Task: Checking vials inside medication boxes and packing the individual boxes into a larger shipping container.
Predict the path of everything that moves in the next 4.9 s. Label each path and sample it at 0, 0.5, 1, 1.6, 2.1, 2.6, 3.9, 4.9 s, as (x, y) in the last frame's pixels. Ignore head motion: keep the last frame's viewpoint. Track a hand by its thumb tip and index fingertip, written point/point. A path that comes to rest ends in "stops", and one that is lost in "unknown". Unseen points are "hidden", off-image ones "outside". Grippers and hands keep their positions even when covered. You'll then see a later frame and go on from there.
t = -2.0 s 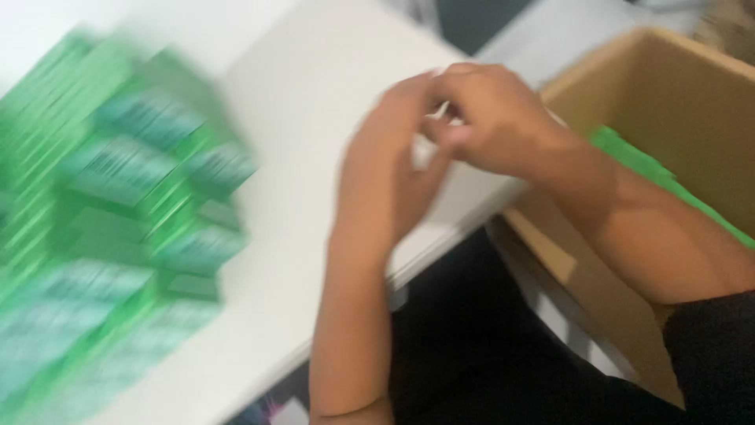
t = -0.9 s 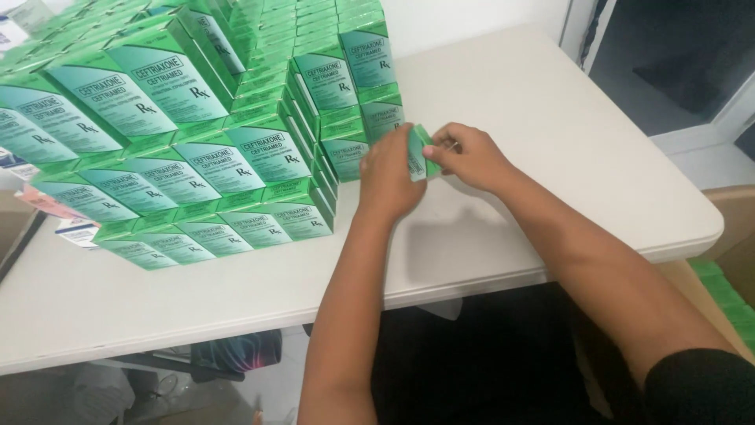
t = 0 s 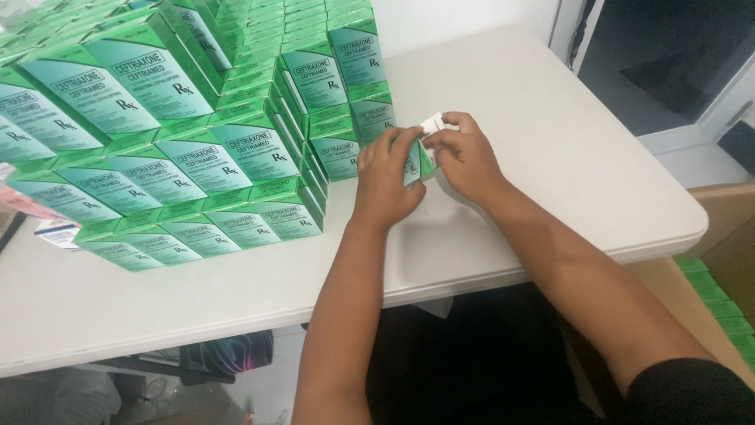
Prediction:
green ceftriaxone box: (414, 162) (414, 167) (417, 168) (398, 175) (367, 191) stops
white plastic tray: hidden (433, 144) (434, 142) (454, 138) (446, 149) (440, 167) (439, 170) (435, 164)
glass vial with dark cap: hidden hidden hidden (446, 136) (437, 150) (432, 176) (434, 165) (427, 176)
clear ampoule with green label: hidden hidden hidden (455, 148) (452, 159) (450, 174) (448, 178) hidden
left hand: (415, 184)/(416, 130) (417, 192)/(429, 132) (414, 191)/(428, 132) (404, 196)/(403, 144) (422, 182)/(421, 145) (445, 206)/(431, 122) (437, 199)/(421, 126) (437, 196)/(419, 126)
right hand: (446, 146)/(429, 139) (428, 162)/(439, 159) (430, 155)/(432, 159) (487, 114)/(478, 130) (463, 120)/(460, 134) (444, 134)/(440, 139) (434, 157)/(430, 137) (432, 158)/(438, 153)

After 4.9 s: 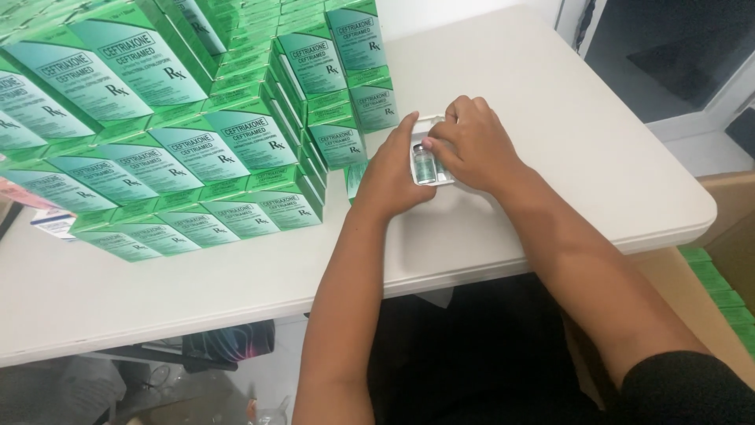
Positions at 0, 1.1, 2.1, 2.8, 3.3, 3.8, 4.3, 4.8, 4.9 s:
green ceftriaxone box: (359, 179) (359, 179) (359, 179) (359, 179) (379, 182) (399, 167) (399, 167) (386, 163) (385, 164)
white plastic tray: (432, 152) (435, 153) (439, 129) (426, 131) (433, 140) (442, 140) (441, 137) (435, 141) (435, 138)
glass vial with dark cap: (423, 164) (426, 166) (428, 140) hidden hidden hidden hidden hidden hidden
folded paper leaflet: hidden hidden (393, 140) (426, 146) (429, 151) (436, 151) (435, 147) (429, 147) (428, 146)
left hand: (433, 185)/(415, 112) (434, 188)/(419, 113) (426, 176)/(379, 109) (424, 160)/(424, 125) (387, 169)/(394, 156) (413, 175)/(405, 148) (418, 180)/(407, 146) (415, 169)/(398, 152) (414, 173)/(399, 154)
right hand: (429, 146)/(434, 141) (450, 120)/(454, 93) (439, 124)/(450, 110) (430, 115)/(436, 112) (432, 139)/(442, 112) (438, 142)/(450, 126) (443, 141)/(458, 128) stops

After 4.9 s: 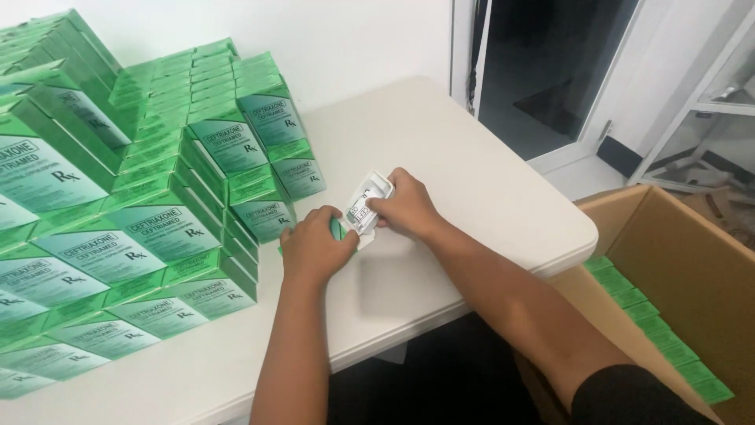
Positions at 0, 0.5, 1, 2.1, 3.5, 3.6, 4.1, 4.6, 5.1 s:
green ceftriaxone box: (324, 234) (326, 237) (323, 239) (325, 224) (339, 244) (344, 249) (656, 238) (716, 326) (657, 333)
white plastic tray: (368, 202) (367, 213) (359, 217) hidden hidden hidden hidden hidden hidden
folded paper leaflet: (363, 209) (363, 218) (356, 223) hidden hidden hidden hidden hidden hidden
left hand: (354, 236)/(337, 220) (357, 240)/(339, 212) (366, 249)/(339, 214) (352, 227)/(331, 195) (362, 249)/(333, 203) (370, 243)/(327, 213) (636, 223)/(591, 201) (694, 327)/(676, 288) (673, 341)/(654, 320)
right hand: (372, 202)/(386, 191) (368, 213)/(377, 203) (365, 222)/(378, 192) (356, 205)/(348, 178) (348, 237)/(342, 194) (355, 221)/(353, 195) (659, 212)/(654, 222) (716, 314)/(719, 300) (669, 345)/(674, 332)

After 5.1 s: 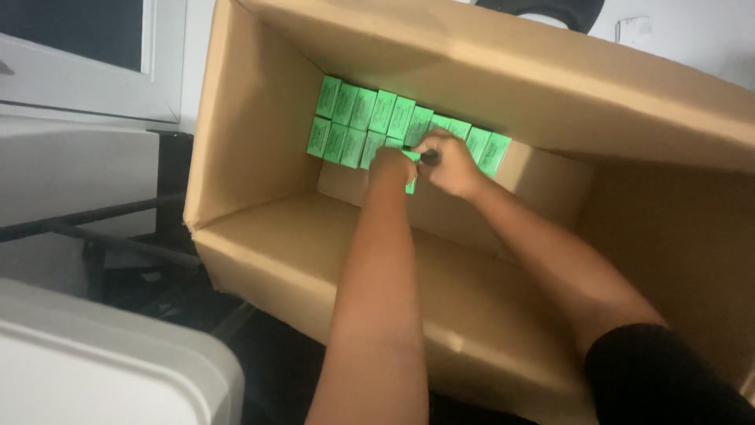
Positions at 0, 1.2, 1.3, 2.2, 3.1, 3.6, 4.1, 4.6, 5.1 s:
left hand: (422, 155)/(400, 142) outside outside outside outside outside outside outside outside
right hand: (421, 167)/(416, 152) outside outside outside outside outside outside outside outside

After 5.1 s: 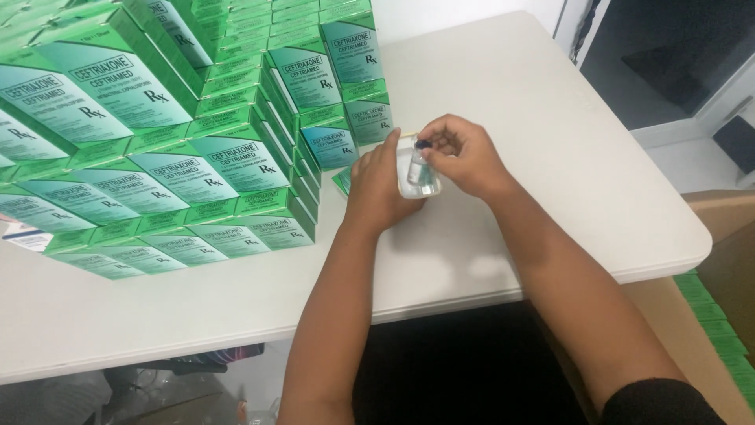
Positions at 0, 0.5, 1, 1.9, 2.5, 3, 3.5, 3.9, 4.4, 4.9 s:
green ceftriaxone box: (350, 181) (350, 181) (350, 181) (350, 181) (350, 181) (350, 181) (367, 182) (373, 187) (373, 188) (375, 177)
cream plastic tray: (418, 168) (432, 180) (432, 178) (420, 167) (426, 166) (424, 156) (436, 147) (427, 164) (431, 162) (410, 162)
clear ampoule with green label: (429, 179) (442, 186) (440, 184) (438, 163) (436, 168) (435, 165) (434, 160) (424, 176) (430, 173) (423, 168)
left hand: (428, 192)/(392, 127) (440, 207)/(414, 134) (440, 208)/(411, 134) (431, 201)/(413, 148) (434, 205)/(419, 146) (429, 205)/(392, 126) (408, 182)/(398, 159) (428, 207)/(393, 161) (429, 205)/(401, 164) (420, 198)/(397, 142)
right hand: (423, 155)/(422, 141) (425, 146)/(432, 143) (427, 151)/(434, 147) (445, 139)/(446, 112) (435, 142)/(433, 118) (432, 151)/(435, 126) (446, 146)/(452, 131) (437, 163)/(445, 156) (444, 157)/(446, 156) (416, 160)/(422, 135)

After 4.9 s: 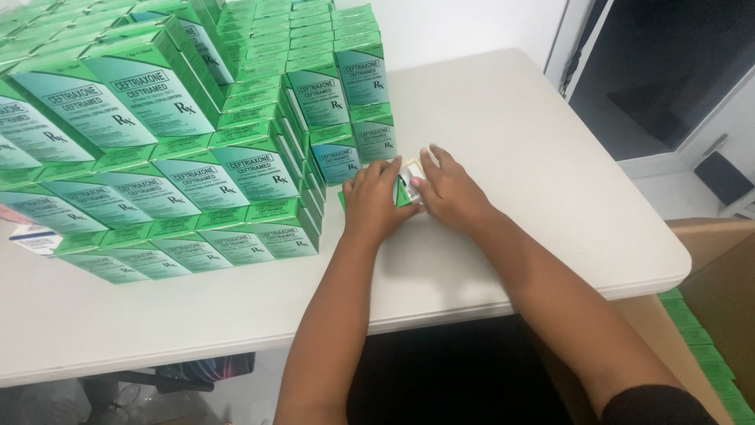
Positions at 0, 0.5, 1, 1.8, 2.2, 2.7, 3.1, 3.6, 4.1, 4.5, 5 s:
green ceftriaxone box: (382, 192) (380, 185) (385, 182) (374, 175) (383, 169) (380, 164) (398, 171) (397, 160) (415, 162) (429, 168) (386, 156)
cream plastic tray: (410, 181) (415, 171) (411, 170) (439, 152) (439, 179) (423, 190) stops
glass vial with dark cap: (415, 176) (408, 171) (405, 171) (431, 147) (433, 178) hidden hidden hidden hidden hidden (420, 185)
clear ampoule with green label: (423, 187) (416, 181) (424, 174) (437, 163) (438, 189) hidden hidden hidden hidden hidden (426, 195)
left hand: (420, 215)/(399, 161) (417, 206)/(391, 148) (423, 200)/(397, 149) (410, 192)/(379, 145) (425, 182)/(359, 149) (406, 176)/(404, 140) (429, 185)/(444, 164) (430, 181)/(443, 159) (414, 181)/(403, 132) (412, 174)/(424, 147) (390, 184)/(361, 133)
right hand: (417, 179)/(422, 155) (438, 162)/(439, 159) (430, 166)/(436, 165) (471, 143)/(473, 144) (465, 165)/(468, 166) (420, 179)/(415, 167) (421, 195)/(419, 152) (416, 193)/(414, 155) (417, 188)/(425, 145) (415, 189)/(427, 137) (459, 142)/(453, 143)

